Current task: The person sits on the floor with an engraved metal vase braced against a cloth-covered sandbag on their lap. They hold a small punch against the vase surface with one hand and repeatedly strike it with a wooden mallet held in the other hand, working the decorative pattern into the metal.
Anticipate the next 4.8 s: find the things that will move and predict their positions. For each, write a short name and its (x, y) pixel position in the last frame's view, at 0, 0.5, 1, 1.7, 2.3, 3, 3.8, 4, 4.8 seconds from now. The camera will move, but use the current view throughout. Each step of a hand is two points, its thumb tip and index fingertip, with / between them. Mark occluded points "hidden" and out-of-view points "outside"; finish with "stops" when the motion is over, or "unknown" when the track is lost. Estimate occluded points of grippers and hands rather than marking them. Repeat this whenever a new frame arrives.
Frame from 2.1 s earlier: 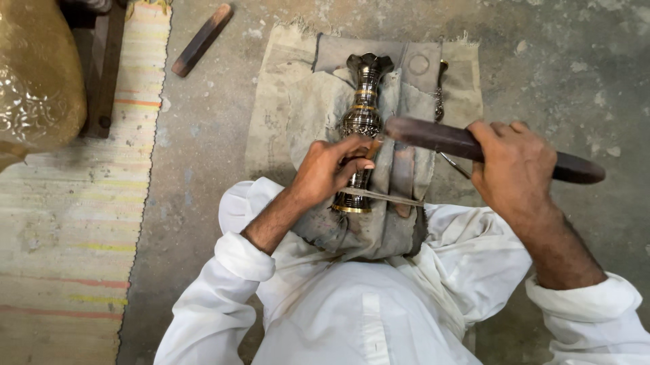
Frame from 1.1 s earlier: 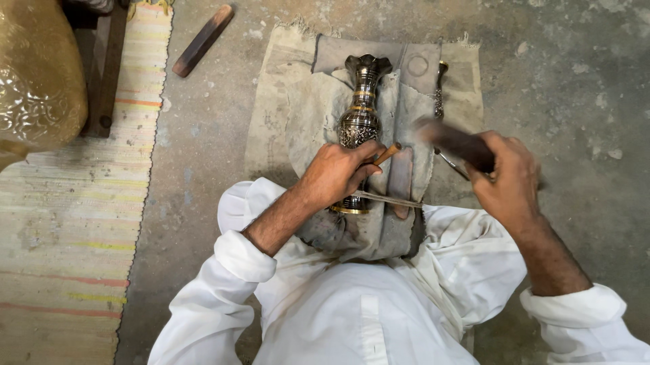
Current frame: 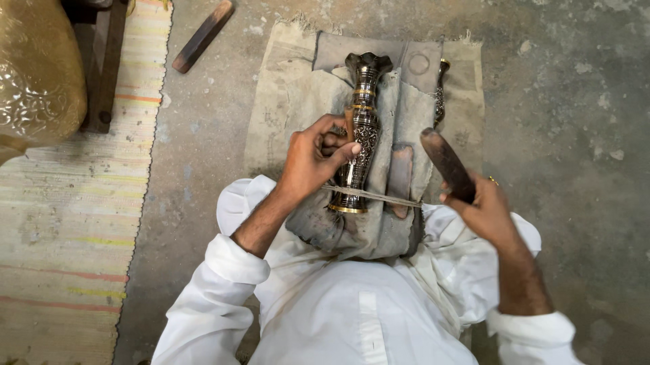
long dark wooden mallet: (457, 179) (449, 178) (479, 148) (484, 158) (483, 146) (492, 135) (478, 118) (490, 115) (472, 146)
small orange-brown punch: (349, 130) (384, 150) (386, 147) (383, 151) (377, 149) (372, 147) (358, 146) (357, 147) (351, 200)
left hand: (357, 148)/(353, 128) (381, 163)/(384, 140) (381, 162)/(386, 139) (380, 164)/(381, 143) (373, 164)/(376, 142) (367, 164)/(369, 141) (359, 161)/(361, 140) (355, 163)/(356, 140) (378, 209)/(378, 199)
right hand: (438, 198)/(445, 187) (436, 194)/(444, 184) (470, 162)/(481, 140) (473, 160)/(482, 147) (474, 151)/(487, 139) (477, 140)/(477, 125) (468, 121)/(464, 104) (471, 121)/(461, 100) (449, 171)/(457, 160)

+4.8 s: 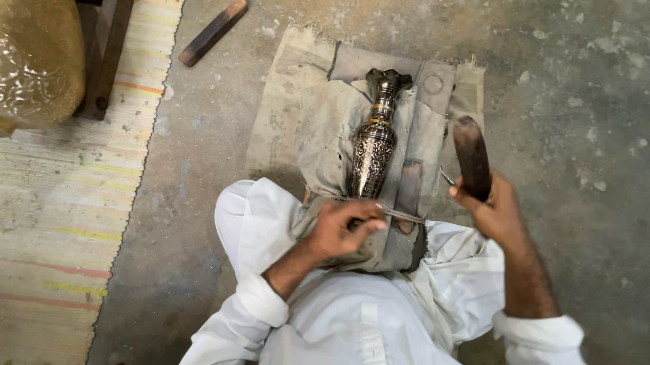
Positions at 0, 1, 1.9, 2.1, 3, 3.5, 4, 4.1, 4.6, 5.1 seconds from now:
long dark wooden mallet: (474, 167) (433, 238) (492, 185) (482, 182) (483, 172) (482, 161) (496, 165) (487, 146) stops
small orange-brown punch: (355, 211) (366, 203) (384, 171) (384, 172) (381, 172) (379, 171) (375, 172) (375, 172) (370, 172) (365, 171)
left hand: (381, 222)/(383, 212) (383, 214)/(384, 199) (381, 187)/(384, 164) (381, 186)/(384, 166) (377, 187)/(378, 167) (373, 186)/(375, 164) (371, 187)/(374, 162) (369, 187)/(374, 161) (363, 186)/(369, 161) (361, 185)/(365, 163)
right hand: (450, 189)/(458, 179) (418, 223)/(415, 219) (459, 195)/(471, 178) (471, 193)/(473, 162) (474, 179)/(482, 161) (476, 172)/(482, 156) (480, 169)/(481, 153) (478, 163)/(493, 151) (475, 158)/(480, 139) (473, 154)/(472, 136)

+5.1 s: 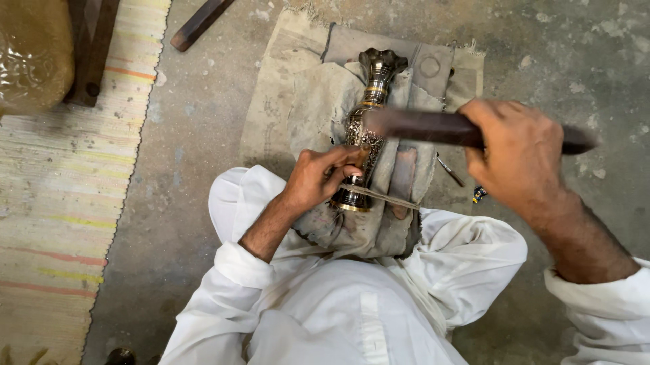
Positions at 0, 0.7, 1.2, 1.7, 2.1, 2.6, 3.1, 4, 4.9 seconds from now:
long dark wooden mallet: (479, 132) (477, 125) (460, 163) (481, 143) (490, 151) (482, 141) (486, 144) (480, 159) (482, 157)
small orange-brown punch: (360, 157) (354, 159) (348, 140) (372, 153) (372, 152) (373, 155) (373, 156) (372, 145) (384, 155)
left hand: (356, 171)/(360, 149) (353, 172)/(355, 149) (354, 161)/(351, 138) (371, 169)/(373, 144) (369, 168)/(370, 146) (370, 169)/(373, 147) (367, 169)/(373, 145) (373, 166)/(372, 143) (381, 171)/(383, 148)
right hand: (469, 138)/(468, 119) (468, 136)/(459, 108) (442, 180)/(450, 164) (473, 154)/(486, 132) (477, 159)/(473, 134) (473, 152)/(479, 131) (481, 157)/(487, 139) (469, 170)/(474, 151) (465, 164)/(479, 152)

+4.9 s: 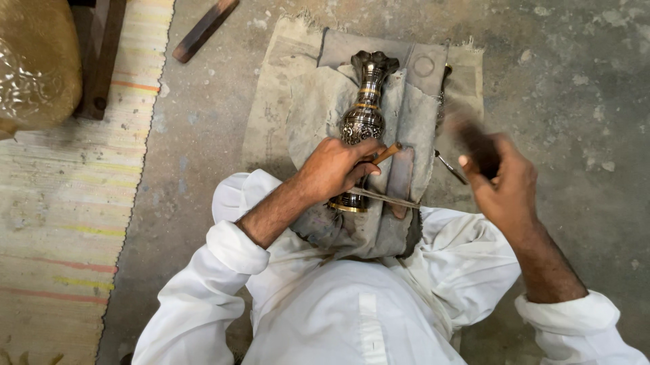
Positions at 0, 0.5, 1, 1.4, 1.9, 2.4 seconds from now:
long dark wooden mallet: (481, 154) (487, 152) (485, 167) (490, 161) (457, 195) (480, 170)
small orange-brown punch: (382, 156) (384, 157) (385, 157) (386, 153) (358, 135) (384, 148)
left hand: (380, 172)/(381, 149) (381, 173)/(382, 153) (380, 172)/(381, 153) (381, 170)/(383, 147) (363, 155)/(360, 127) (379, 164)/(381, 143)
right hand: (464, 161)/(478, 149) (467, 163)/(484, 150) (475, 170)/(482, 156) (477, 167)/(488, 146) (436, 207)/(440, 194) (455, 179)/(468, 168)

